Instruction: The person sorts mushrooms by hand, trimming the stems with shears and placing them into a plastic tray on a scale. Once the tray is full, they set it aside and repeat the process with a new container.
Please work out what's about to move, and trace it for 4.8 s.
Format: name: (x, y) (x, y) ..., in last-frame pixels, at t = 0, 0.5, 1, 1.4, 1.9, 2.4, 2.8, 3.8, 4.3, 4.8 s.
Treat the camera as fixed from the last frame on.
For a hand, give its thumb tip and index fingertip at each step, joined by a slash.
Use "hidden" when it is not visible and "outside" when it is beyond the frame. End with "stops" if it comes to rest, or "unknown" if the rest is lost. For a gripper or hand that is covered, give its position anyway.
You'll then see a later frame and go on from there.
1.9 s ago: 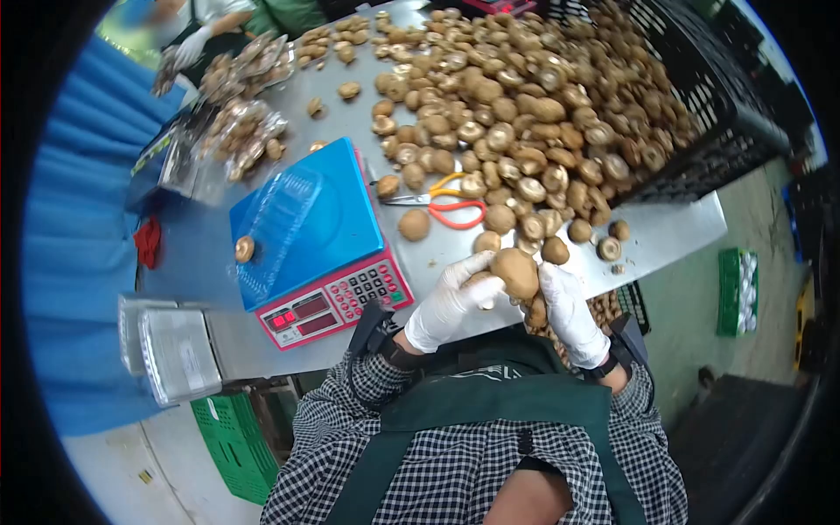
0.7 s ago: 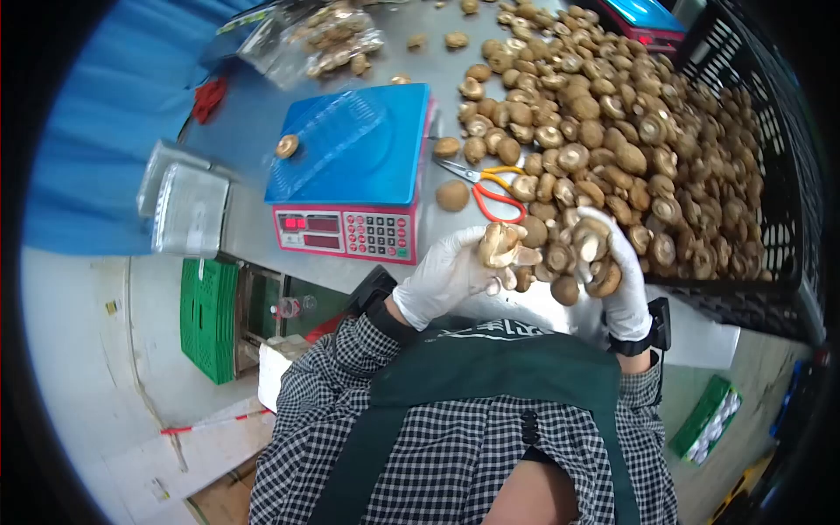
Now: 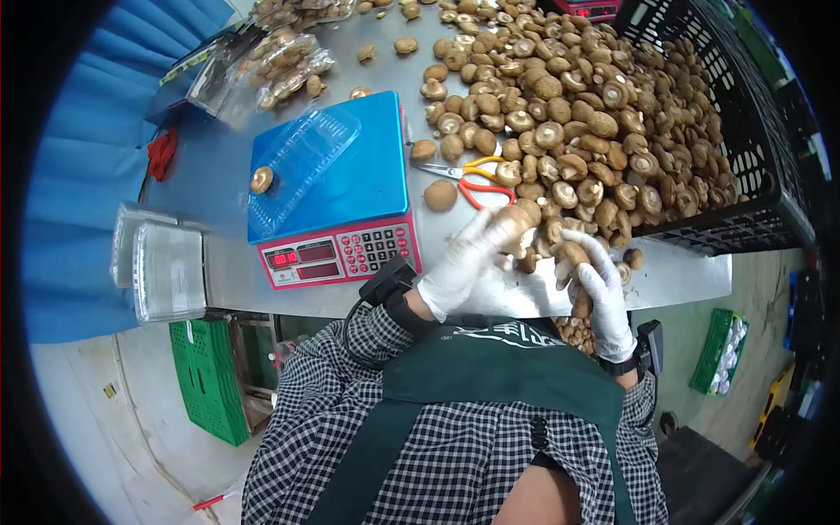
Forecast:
red and yellow shears: (470, 177) (470, 177) (470, 177) (470, 177) (470, 177) (472, 177) (484, 174) (518, 252) (651, 316) (545, 324)
large ragged mushroom: (512, 226) (450, 230) (256, 193) (270, 206) (256, 211) (316, 201) (328, 205) (399, 196) (570, 287) hidden
pair of brown mushrooms: (575, 269) (510, 251) (352, 128) (290, 162) (304, 153) stops
left hand: (509, 213)/(525, 214) (473, 266)/(443, 203) (276, 196)/(245, 181) (284, 210)/(256, 194) (267, 215)/(243, 202) (283, 203)/(324, 184) (294, 207)/(336, 188) (367, 197)/(407, 178) (564, 309)/(578, 276) (492, 228)/(496, 210)
right hand: (578, 268)/(566, 235) (500, 240)/(486, 223) (337, 142)/(336, 122) (280, 175)/(278, 151) (462, 127)/(464, 130) (486, 180)/(489, 178) (488, 182)/(486, 171) (523, 277)/(507, 249) (660, 322)/(638, 306) (550, 338)/(566, 314)

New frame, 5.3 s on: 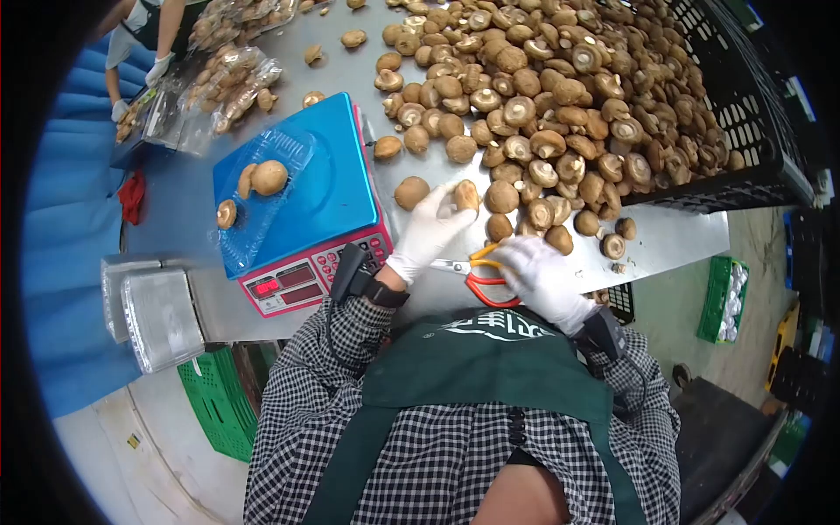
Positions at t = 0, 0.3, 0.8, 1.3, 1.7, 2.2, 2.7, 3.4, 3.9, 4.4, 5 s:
oval brown mushroom: (465, 197) (455, 199) (465, 206) (569, 281) hidden hidden hidden hidden hidden hidden hidden
handful of brown mushrooms: hidden hidden (536, 218) (631, 289) (619, 255) (607, 242) (601, 280) (639, 237) (626, 241) (599, 200) (590, 201)
round brown mushroom: hidden hidden hidden hidden hidden (505, 221) (558, 255) hidden hidden hidden hidden
few light brown mushrooms: hidden hidden hidden hidden hidden hidden hidden hidden (529, 193) (533, 181) (550, 208)
left hand: (471, 210)/(466, 182) (431, 203)/(466, 179) (472, 235)/(464, 175) (567, 312)/(576, 257) (548, 238)/(564, 204) (497, 217)/(504, 208) (550, 242)/(557, 241) (605, 255)/(617, 242) (521, 185)/(538, 178) (551, 191)/(534, 161) (565, 222)/(549, 194)
right hand: (503, 273)/(500, 248) (509, 205)/(493, 181) (571, 226)/(532, 189) (636, 263)/(623, 265) (606, 263)/(617, 242) (599, 252)/(604, 227) (572, 287)/(588, 236) (631, 244)/(635, 223) (611, 254)/(626, 222) (592, 214)/(596, 176) (582, 219)/(584, 178)

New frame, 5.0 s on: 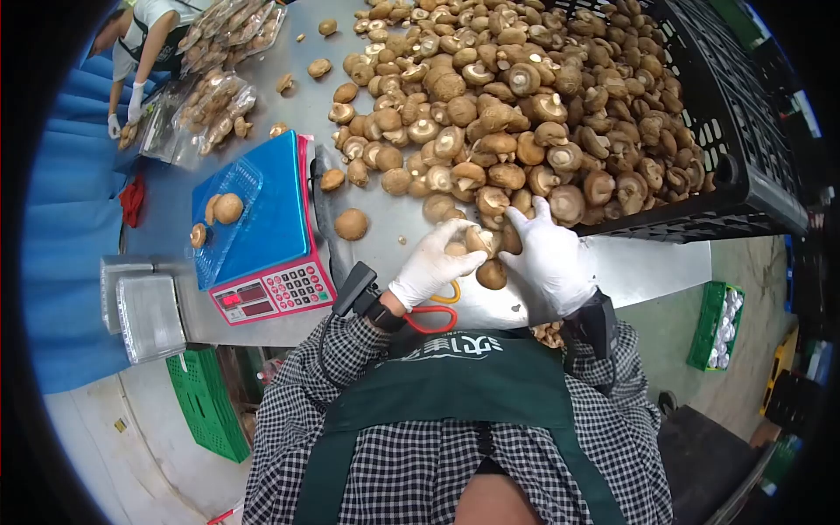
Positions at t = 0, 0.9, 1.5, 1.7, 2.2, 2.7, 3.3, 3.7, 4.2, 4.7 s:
pair of brown mushrooms: (223, 209) (223, 209) (223, 209) (223, 209) (223, 209) (218, 183) stops
handful of brown mushrooms: (513, 236) (526, 246) (262, 236) (198, 247) (196, 240) (214, 219) stops
few light brown mushrooms: (470, 243) (451, 255) (200, 267) (204, 258) (202, 261) (195, 239) (194, 240) (189, 241) (194, 224) (196, 224)
left hand: (483, 258)/(474, 228) (466, 271)/(455, 238) (210, 274)/(192, 261) (208, 270)/(193, 255) (204, 275)/(191, 256) (197, 237)/(182, 219) (199, 245)/(182, 229) (194, 245)/(179, 230) (195, 229)/(184, 216) (193, 250)/(183, 234)
right hand: (508, 255)/(514, 210) (551, 276)/(515, 228) (285, 265)/(267, 226) (215, 270)/(199, 240) (214, 264)/(196, 227) (212, 204)/(214, 167) (220, 187)/(204, 175) (213, 184)/(210, 171) (229, 206)/(215, 182) (236, 199)/(229, 175)

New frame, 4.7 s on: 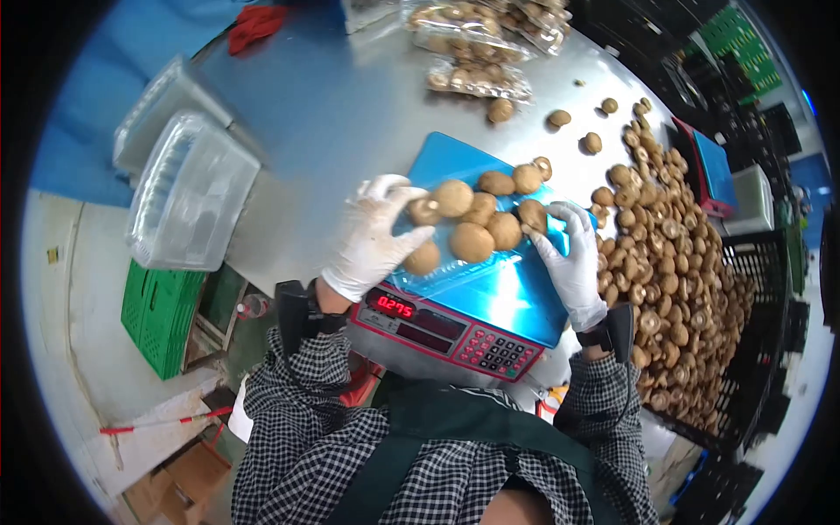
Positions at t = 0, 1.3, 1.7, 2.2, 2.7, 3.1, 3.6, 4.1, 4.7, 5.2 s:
small brown mushroom: (424, 210) (436, 223) stops
cracked-cap brown mushroom: (500, 112) (500, 112) (500, 112) (499, 111) (481, 119) (366, 255) (357, 279) (359, 269) (317, 265) (326, 262)
smooth brown mushroom: (559, 118) (559, 118) (559, 118) (560, 119) (580, 170) (486, 235) (402, 221) stops
round brown mushroom: (591, 143) (591, 143) (591, 143) (591, 167) (590, 207) (571, 219) (541, 238) (505, 260) (505, 269) (461, 262)
left hand: (424, 230)/(421, 192) (408, 103)/(395, 97) (500, 94)/(484, 88) (507, 121)/(487, 111) (478, 150)/(485, 88) (377, 277)/(362, 221) (377, 300)/(350, 250) (378, 291)/(356, 240) (334, 275)/(312, 244) (408, 273)/(383, 225)
right hand: (532, 238)/(550, 210) (756, 250)/(754, 236) (721, 117)/(715, 113) (555, 123)/(564, 117) (580, 187)/(572, 155) (483, 266)/(492, 198) (412, 240)/(403, 204) (493, 276)/(497, 239) (501, 279)/(505, 243) (456, 279)/(454, 240)

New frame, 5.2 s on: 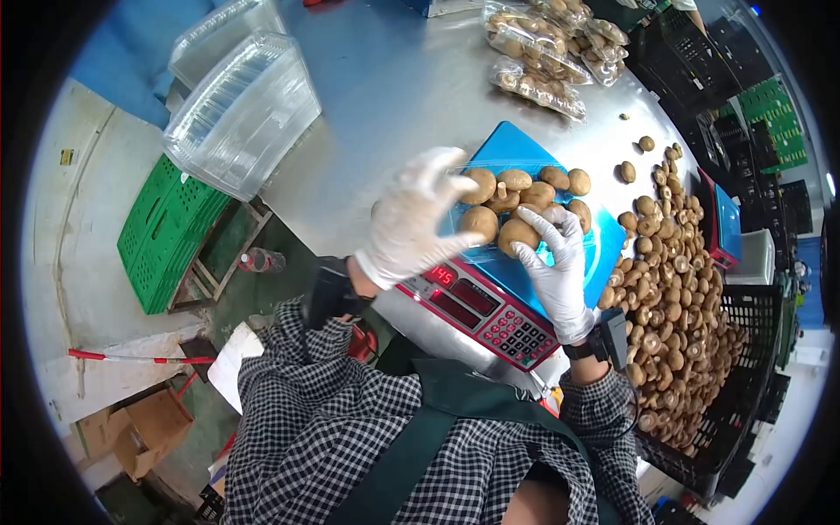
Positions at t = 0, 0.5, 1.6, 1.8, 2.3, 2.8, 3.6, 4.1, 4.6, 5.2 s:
clear plastic tray: (522, 210) (522, 210) (516, 207) (529, 210) (538, 206) (542, 204) (547, 206) (533, 206) (533, 206) (533, 198)
dark brown mushroom: hidden hidden hidden hidden hidden hidden (630, 261) (643, 281) (614, 303) (569, 196)
left hand: (475, 233)/(463, 183) (476, 241)/(475, 202) (497, 224)/(495, 164) (512, 236)/(516, 179) (518, 243)/(515, 172) (519, 248)/(512, 174) (530, 235)/(510, 169) (631, 306)/(643, 253) (597, 328)/(596, 278) (543, 256)/(556, 208)
right hand: (512, 251)/(521, 214) (508, 245)/(523, 226) (620, 243)/(616, 235) (607, 222)/(604, 214) (655, 197)/(656, 194) (643, 224)/(643, 217) (628, 260)/(629, 254) (658, 264)/(639, 265) (609, 324)/(624, 280) (566, 216)/(582, 186)

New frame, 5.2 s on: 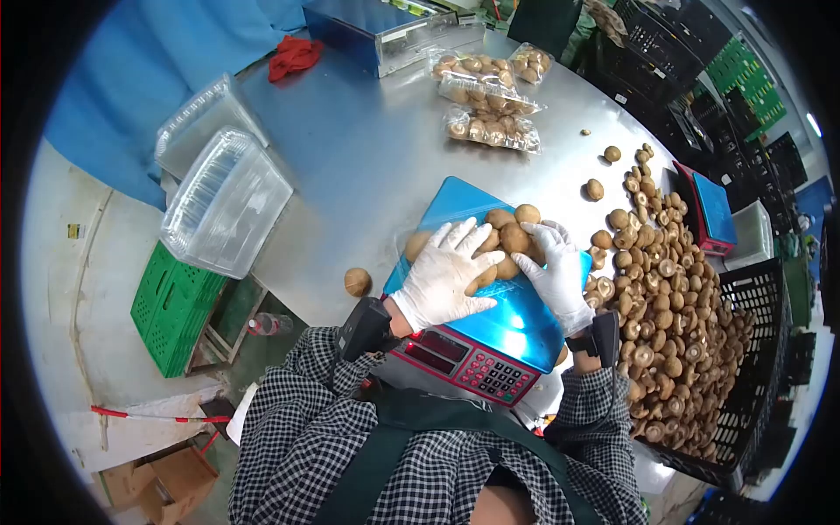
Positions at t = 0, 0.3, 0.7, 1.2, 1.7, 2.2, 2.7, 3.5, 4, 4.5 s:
clear plastic tray: (475, 249) (475, 250) (466, 256) (442, 236) (376, 158) (365, 163) stops
pair of brown mushrooms: (513, 217) (513, 217) (513, 217) (501, 197) (407, 120) (387, 132) hidden hidden hidden hidden
few light brown mushrooms: (459, 232) (459, 232) (459, 232) (447, 215) (367, 144) (354, 153) hidden hidden hidden hidden
small brown mushroom: (449, 252) (449, 252) (449, 252) (437, 237) (362, 159) (351, 167) hidden hidden hidden hidden
smooth brown mushroom: (419, 245) (419, 245) (419, 245) (408, 232) (343, 164) (335, 172) stops
round brown mushroom: (457, 283) (457, 283) (457, 283) (444, 268) (373, 178) (359, 181) hidden hidden hidden hidden
dark brown mushroom: (516, 238) (517, 238) (517, 238) (505, 217) (409, 131) (388, 141) (387, 139) (385, 140) (386, 140) (394, 141)
left hand: (494, 302)/(501, 253) (447, 251)/(449, 208) (386, 241)/(384, 228) (386, 225)/(395, 219) (326, 166)/(332, 161) (331, 179)/(314, 165) (398, 169)/(386, 132) (389, 152)/(382, 131) (391, 152)/(383, 132) (400, 157)/(390, 130)
right hand: (517, 257)/(528, 225) (562, 248)/(574, 229) (561, 259)/(561, 251) (547, 232)/(542, 232) (449, 136)/(448, 138) (430, 154)/(432, 148) (434, 154)/(428, 141) (422, 157)/(413, 138) (411, 162)/(423, 140) (414, 159)/(422, 141)

